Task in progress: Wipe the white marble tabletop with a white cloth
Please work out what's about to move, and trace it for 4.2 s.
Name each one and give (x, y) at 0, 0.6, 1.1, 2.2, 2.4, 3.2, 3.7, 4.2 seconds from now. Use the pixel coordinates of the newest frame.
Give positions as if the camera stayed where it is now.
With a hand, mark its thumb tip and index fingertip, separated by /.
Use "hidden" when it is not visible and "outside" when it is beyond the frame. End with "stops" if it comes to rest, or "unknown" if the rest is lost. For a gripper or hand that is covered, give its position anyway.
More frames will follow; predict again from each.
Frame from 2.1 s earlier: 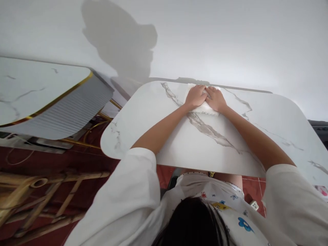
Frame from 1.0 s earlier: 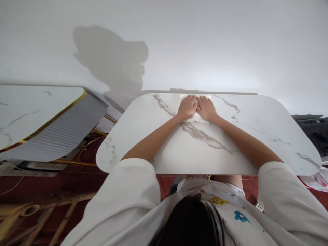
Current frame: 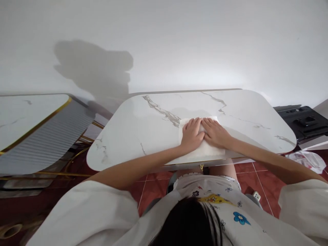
white cloth with scalloped edges: (201, 139) (198, 98) (197, 97) (155, 128) (157, 116) (207, 103) (203, 129) (167, 136)
left hand: (200, 132)/(204, 119) (197, 92)/(202, 88) (198, 90)/(202, 89) (154, 120)/(157, 112) (156, 109)/(159, 103) (205, 97)/(207, 94) (202, 122)/(204, 114) (165, 129)/(168, 119)
right hand: (204, 133)/(199, 121) (200, 93)/(197, 90) (200, 92)/(197, 90) (156, 122)/(156, 116) (158, 111)/(156, 107) (208, 99)/(205, 93) (204, 125)/(203, 115) (167, 132)/(165, 121)

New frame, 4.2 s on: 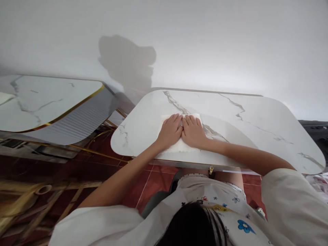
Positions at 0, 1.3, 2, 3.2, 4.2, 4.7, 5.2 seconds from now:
white cloth with scalloped edges: (181, 133) (192, 102) (185, 146) (189, 97) (199, 152) (213, 117) (214, 98)
left hand: (181, 125)/(185, 116) (192, 96)/(195, 94) (183, 137)/(187, 126) (189, 91)/(192, 88) (199, 144)/(203, 130) (214, 109)/(217, 105) (215, 90)/(217, 94)
right hand: (183, 129)/(182, 118) (193, 99)/(194, 93) (186, 139)/(187, 127) (191, 92)/(191, 89) (202, 148)/(202, 132) (216, 110)/(214, 104) unknown

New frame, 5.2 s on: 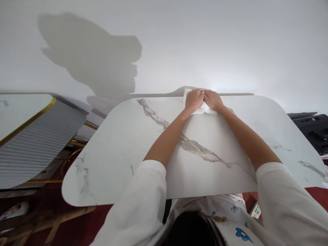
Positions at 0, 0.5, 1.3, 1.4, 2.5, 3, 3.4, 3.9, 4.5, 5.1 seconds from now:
white cloth with scalloped edges: (201, 102) (201, 104) (213, 179) (216, 179) (215, 101) (216, 110) (218, 152) (238, 155) (229, 106) (226, 100)
left hand: (202, 93)/(204, 96) (202, 96)/(205, 96) (218, 171)/(216, 148) (221, 171)/(219, 148) (216, 94)/(218, 95) (217, 105)/(219, 103) (217, 146)/(220, 132) (240, 148)/(238, 135) (230, 101)/(234, 97) (230, 96)/(230, 94)

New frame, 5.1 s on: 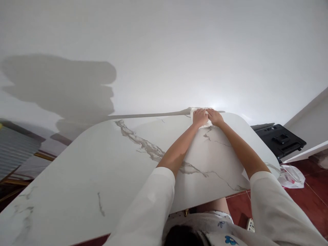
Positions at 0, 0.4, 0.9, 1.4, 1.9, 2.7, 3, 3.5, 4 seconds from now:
white cloth with scalloped edges: (203, 118) (205, 137) (226, 181) (224, 141) (210, 119) (214, 124) (218, 149) (245, 161) (230, 127)
left hand: (206, 114)/(206, 112) (205, 134)/(207, 127) (229, 177)/(225, 155) (227, 137)/(226, 129) (212, 116)/(213, 112) (216, 122)/(217, 118) (220, 146)/(221, 135) (249, 157)/(245, 144) (235, 122)/(233, 116)
right hand: (208, 114)/(205, 111) (208, 133)/(205, 125) (231, 173)/(224, 156) (228, 135)/(222, 128) (213, 115)/(209, 111) (217, 121)/(214, 116) (222, 144)/(218, 134) (249, 154)/(242, 141) (234, 121)/(229, 116)

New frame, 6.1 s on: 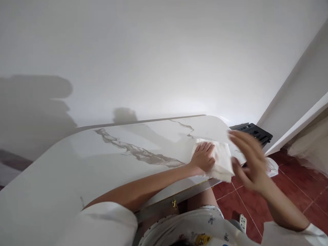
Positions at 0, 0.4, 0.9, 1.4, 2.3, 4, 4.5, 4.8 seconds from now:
white cloth with scalloped edges: (214, 159) (151, 195) (18, 210) (90, 139) (7, 229) (38, 207) (35, 208) (39, 208)
left hand: (212, 157)/(214, 145) (144, 193)/(153, 168) outside/(29, 177) (81, 133)/(93, 125) outside/(22, 192) unknown
right hand: (225, 162)/(217, 139) (152, 191)/(147, 170) outside/(20, 177) (83, 133)/(89, 127) outside/(16, 192) (33, 198)/(40, 179) (26, 202)/(35, 181) (39, 198)/(48, 177)

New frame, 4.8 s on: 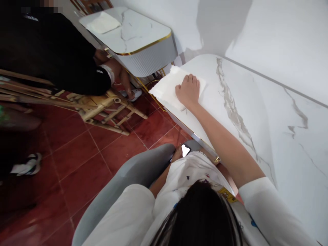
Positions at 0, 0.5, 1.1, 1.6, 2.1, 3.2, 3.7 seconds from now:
white cloth with scalloped edges: (178, 90) (178, 94) (175, 85) (210, 68) (209, 66) (192, 95) (220, 74)
right hand: (180, 85)/(187, 76) (181, 85)/(188, 76) (173, 80)/(183, 71) (212, 61)/(217, 56) (210, 61)/(218, 55) (193, 91)/(199, 81) (225, 68)/(227, 61)

